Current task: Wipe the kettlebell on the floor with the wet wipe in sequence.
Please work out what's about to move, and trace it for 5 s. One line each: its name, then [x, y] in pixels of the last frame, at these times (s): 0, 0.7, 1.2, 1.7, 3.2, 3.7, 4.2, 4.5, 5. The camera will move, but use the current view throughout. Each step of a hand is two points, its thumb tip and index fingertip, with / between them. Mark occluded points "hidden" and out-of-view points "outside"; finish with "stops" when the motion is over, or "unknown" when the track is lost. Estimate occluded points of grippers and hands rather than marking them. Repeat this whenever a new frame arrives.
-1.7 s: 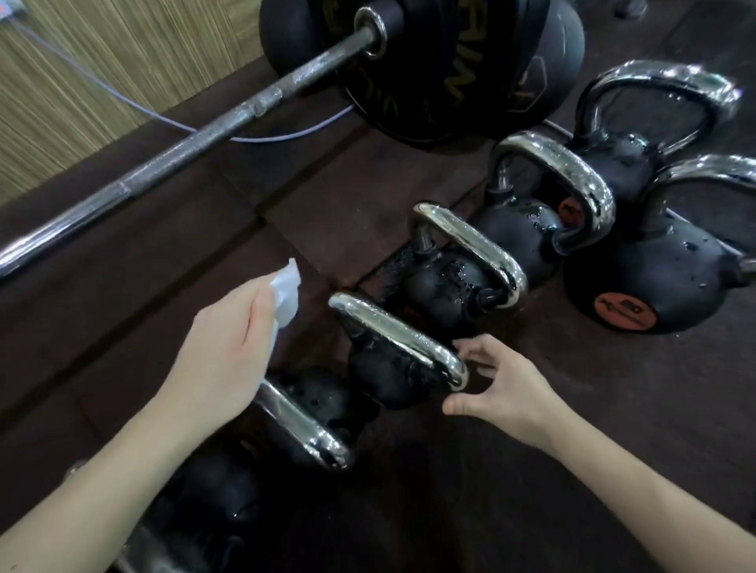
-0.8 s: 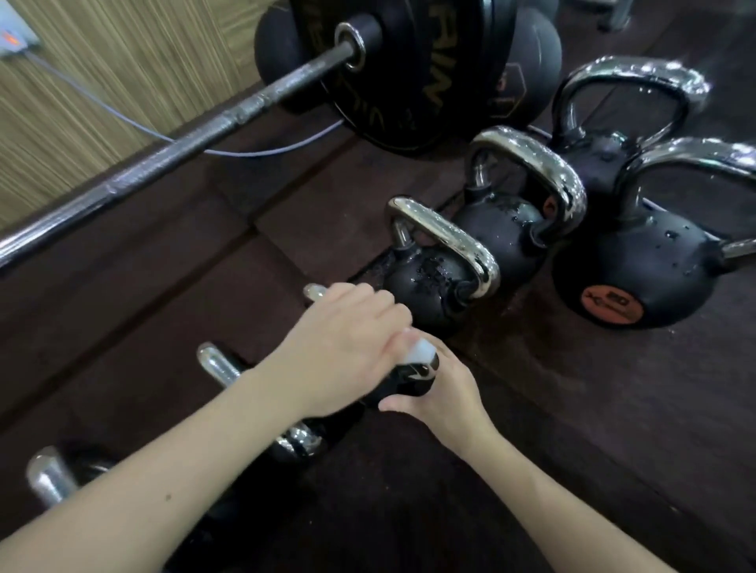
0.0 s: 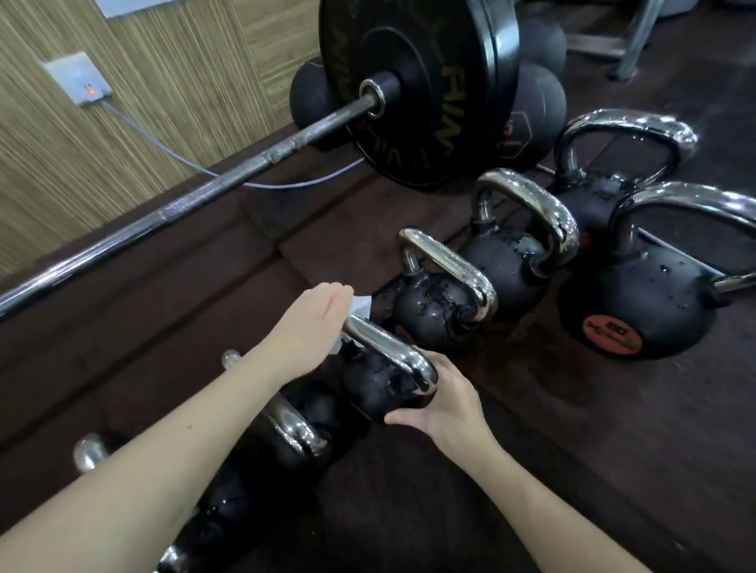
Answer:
white wet wipe: [357, 311] [359, 315] [393, 345] [450, 390] [437, 358] [420, 354] [403, 349] [405, 326] [424, 205]
left hand: [351, 293]/[349, 324] [354, 295]/[349, 323] [382, 325]/[374, 345] [434, 398]/[429, 383] [421, 350]/[409, 366] unknown
right hand: [383, 426]/[406, 353] [385, 423]/[406, 352] [385, 420]/[405, 353] [403, 404]/[408, 372] [394, 406]/[409, 357] [385, 420]/[409, 346] [385, 421]/[410, 348] [424, 399]/[433, 348] [449, 361]/[469, 300]

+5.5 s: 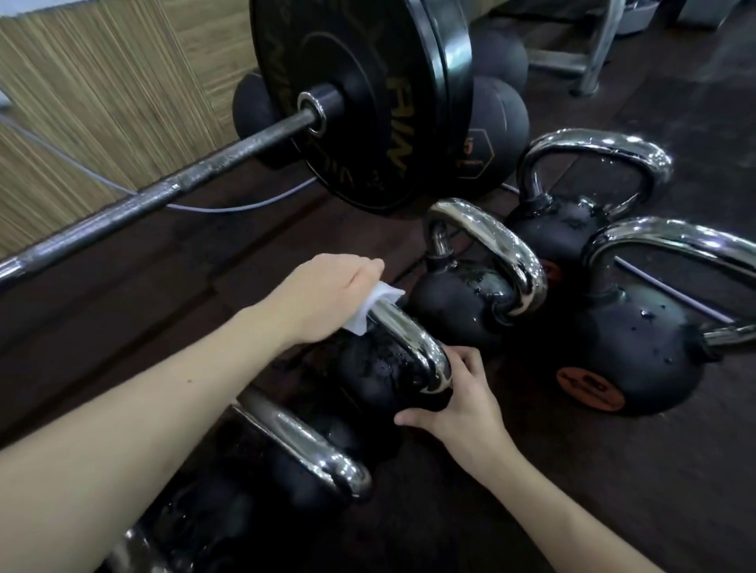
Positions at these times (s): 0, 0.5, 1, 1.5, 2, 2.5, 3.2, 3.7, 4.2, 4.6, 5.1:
white wet wipe: [371, 305] [425, 363] [368, 296] [409, 350] [451, 404] [377, 300] [371, 291] [412, 336] [450, 388] [384, 309] [382, 305]
left hand: [376, 278]/[364, 299] [427, 320]/[407, 334] [364, 261]/[359, 280] [407, 312]/[400, 324] [455, 333]/[434, 368] [375, 272]/[359, 289] [362, 263]/[349, 290] [393, 305]/[392, 317] [439, 347]/[418, 358] [375, 266]/[366, 302] [369, 256]/[368, 294]
right hand: [395, 422]/[423, 342] [393, 421]/[421, 349] [395, 422]/[423, 342] [394, 421]/[422, 347] [400, 419]/[416, 372] [395, 426]/[422, 340] [395, 426]/[421, 345] [391, 420]/[420, 340] [411, 416]/[429, 337] [411, 405]/[433, 328] [449, 405]/[444, 350]

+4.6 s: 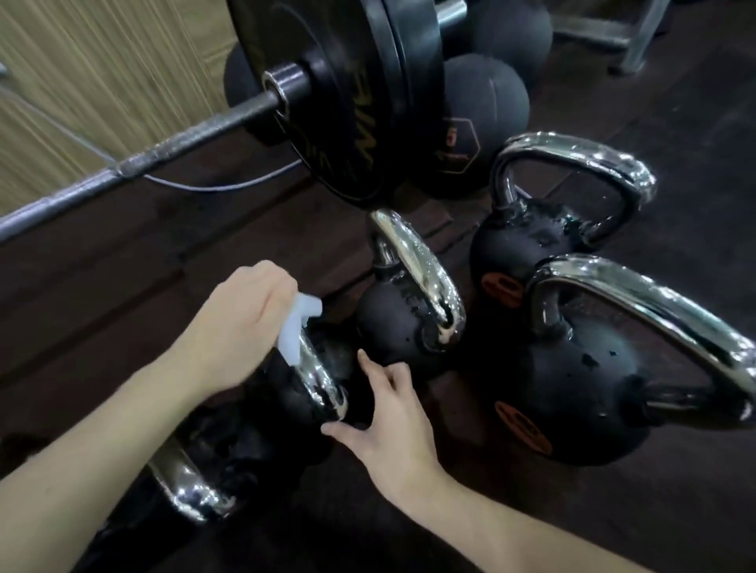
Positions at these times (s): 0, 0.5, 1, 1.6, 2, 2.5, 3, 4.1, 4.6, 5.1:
white wet wipe: [295, 325] [293, 321] [377, 196] [403, 221] [406, 227] [410, 234] [451, 290] [417, 233] [416, 244] [467, 305]
left hand: [285, 280]/[280, 315] [279, 269]/[283, 306] [369, 171]/[370, 188] [420, 234]/[390, 242] unknown
right hand: [323, 423]/[364, 343] [362, 427]/[374, 367] [405, 375]/[459, 315] [403, 357]/[460, 282] unknown

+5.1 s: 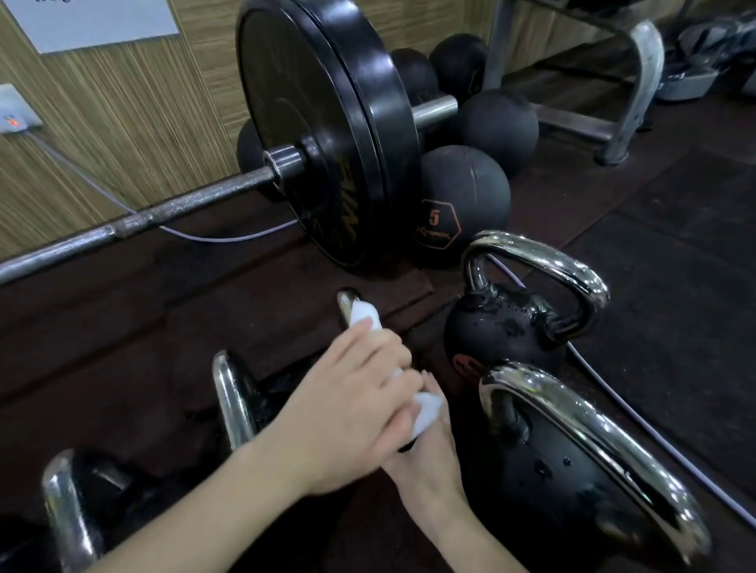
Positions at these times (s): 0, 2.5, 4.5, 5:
white wet wipe: [416, 402] hidden [645, 459] [631, 431]

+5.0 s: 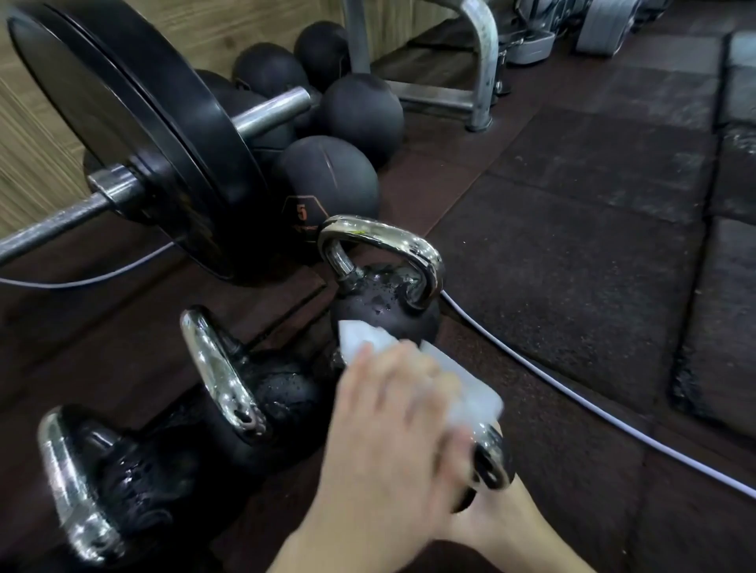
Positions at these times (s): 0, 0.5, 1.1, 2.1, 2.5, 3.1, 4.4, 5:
white wet wipe: [443, 378] [376, 356] [504, 452] [501, 437] [376, 354] [466, 415] [461, 300] [336, 243]
left hand: [465, 420]/[460, 392] [374, 324]/[385, 364] [495, 436]/[476, 408] [471, 414]/[454, 407] [349, 324]/[340, 360] [450, 399]/[443, 382] [448, 255]/[432, 262] [323, 231]/[345, 236]
right hand: outside/[541, 504] [412, 525]/[449, 399] [420, 527]/[437, 429] [413, 528]/[441, 419] [414, 532]/[439, 416] outside [411, 319]/[403, 298] [399, 338]/[404, 282]

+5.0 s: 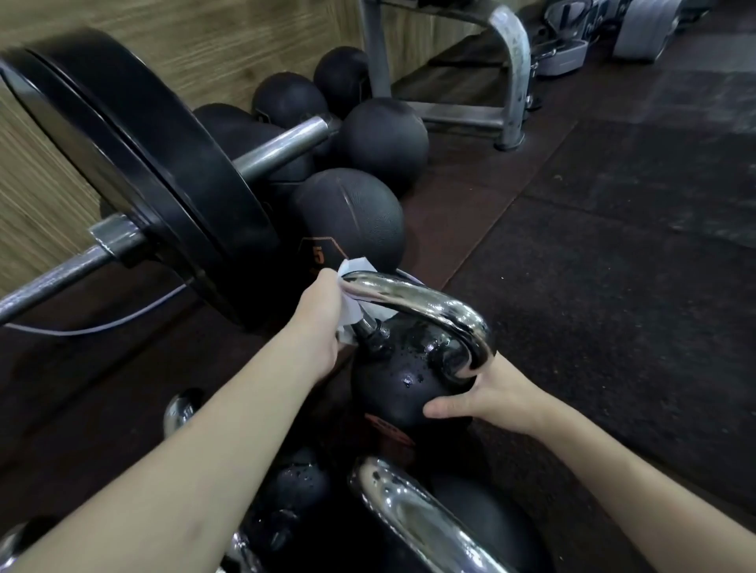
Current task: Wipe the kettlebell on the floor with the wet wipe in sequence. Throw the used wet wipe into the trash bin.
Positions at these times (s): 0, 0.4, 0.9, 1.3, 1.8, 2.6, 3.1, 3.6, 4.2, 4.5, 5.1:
white wet wipe: [356, 298] [457, 302] [362, 297] [463, 308] [373, 291] [362, 293] [491, 339] [239, 360] hidden hidden hidden
left hand: [340, 284]/[365, 289] [484, 320]/[467, 327] [343, 278]/[372, 285] [490, 349]/[480, 350] [354, 254]/[369, 279] [332, 273]/[357, 292] [456, 342]/[472, 313] [177, 337]/[213, 357] unknown
right hand: [433, 414]/[437, 339] [447, 394]/[456, 367] [428, 419]/[433, 340] [452, 389]/[439, 369] [434, 415]/[436, 339] [432, 411]/[435, 334] [424, 411]/[427, 340] [431, 445]/[451, 304] unknown

